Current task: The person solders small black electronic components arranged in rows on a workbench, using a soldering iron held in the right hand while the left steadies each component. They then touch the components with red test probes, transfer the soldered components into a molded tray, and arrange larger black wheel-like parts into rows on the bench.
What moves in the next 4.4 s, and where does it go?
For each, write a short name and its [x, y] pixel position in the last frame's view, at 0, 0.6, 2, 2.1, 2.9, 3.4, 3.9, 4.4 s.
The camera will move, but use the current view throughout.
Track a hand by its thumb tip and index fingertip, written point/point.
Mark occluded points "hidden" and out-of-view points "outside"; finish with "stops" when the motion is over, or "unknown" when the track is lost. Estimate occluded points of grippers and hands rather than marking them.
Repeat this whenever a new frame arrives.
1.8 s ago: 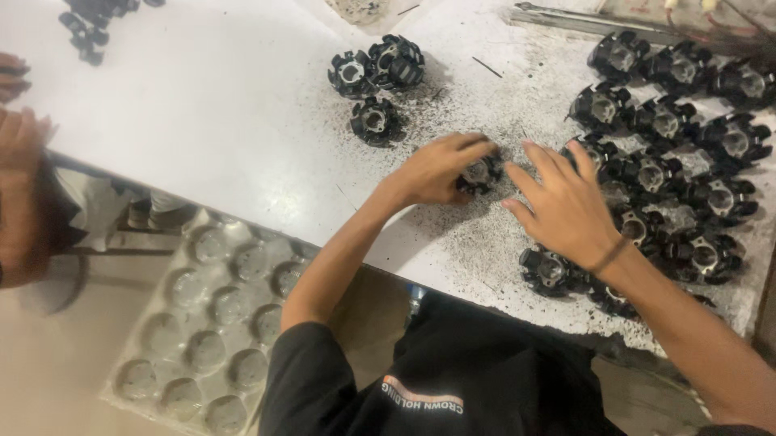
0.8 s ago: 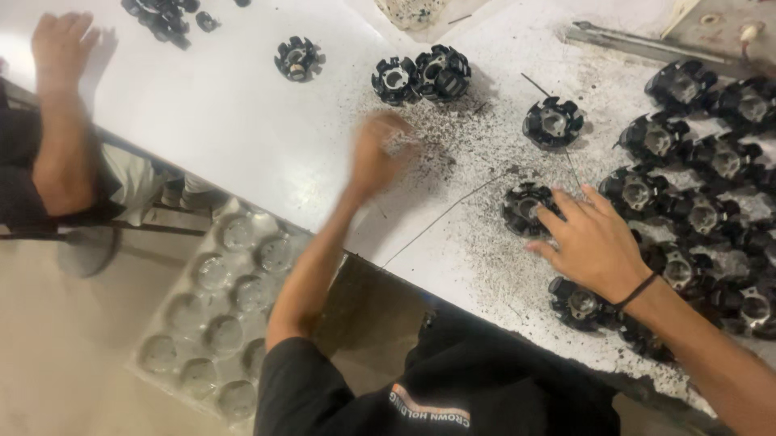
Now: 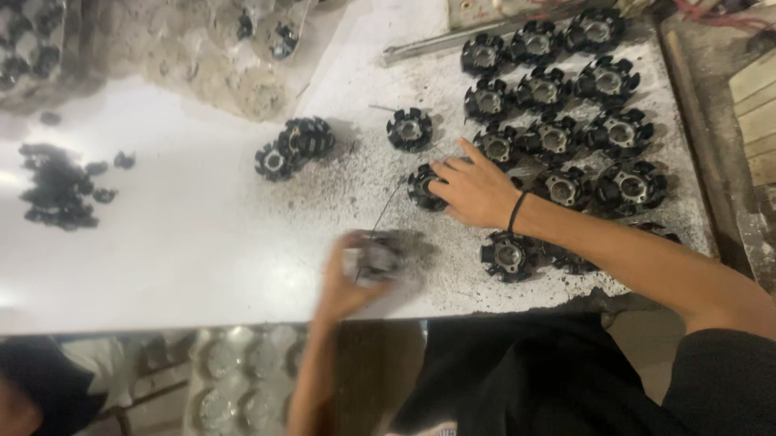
black stator with copper coil: [378, 258] [454, 269] [460, 278] stops
left hand: [391, 280]/[361, 234] [459, 307]/[433, 241] [400, 301]/[393, 289] [401, 296]/[393, 286] [406, 296]/[399, 283] [407, 296]/[399, 283] [413, 294]/[402, 280] [468, 316]/[444, 255]
right hand: [450, 212]/[439, 188] [598, 285]/[623, 259] [651, 314]/[668, 279] [648, 311]/[662, 275] [647, 312]/[661, 278] [648, 310]/[663, 277] [646, 312]/[660, 276] [627, 305]/[640, 275]

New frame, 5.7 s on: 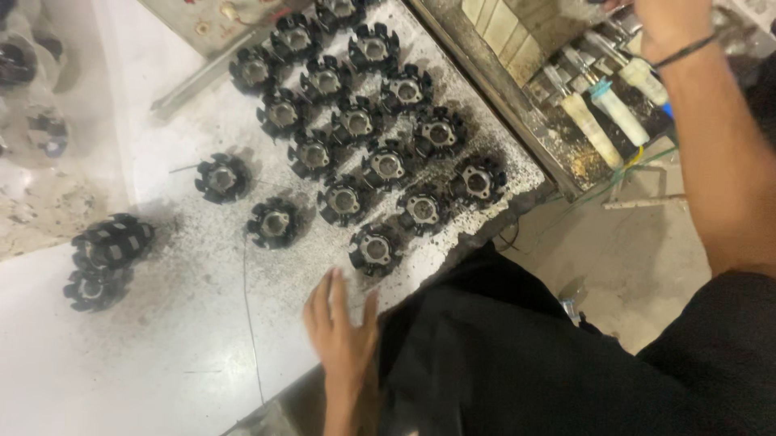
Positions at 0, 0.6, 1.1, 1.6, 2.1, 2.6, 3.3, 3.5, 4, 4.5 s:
left hand: [373, 290]/[335, 269] [343, 302]/[310, 289] stops

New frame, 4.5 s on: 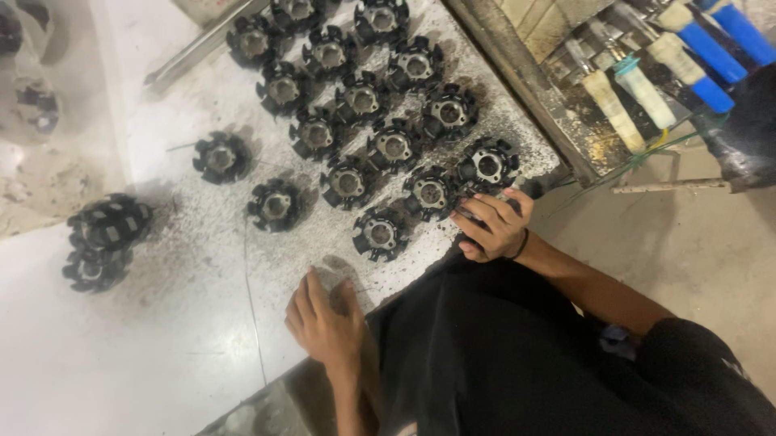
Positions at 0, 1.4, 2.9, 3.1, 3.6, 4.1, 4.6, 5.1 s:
right hand: [462, 243]/[453, 211] [463, 240]/[454, 208] [461, 237]/[452, 206] [462, 238]/[453, 206] [460, 238]/[452, 204] [461, 239]/[453, 206] [587, 161]/[610, 127] outside

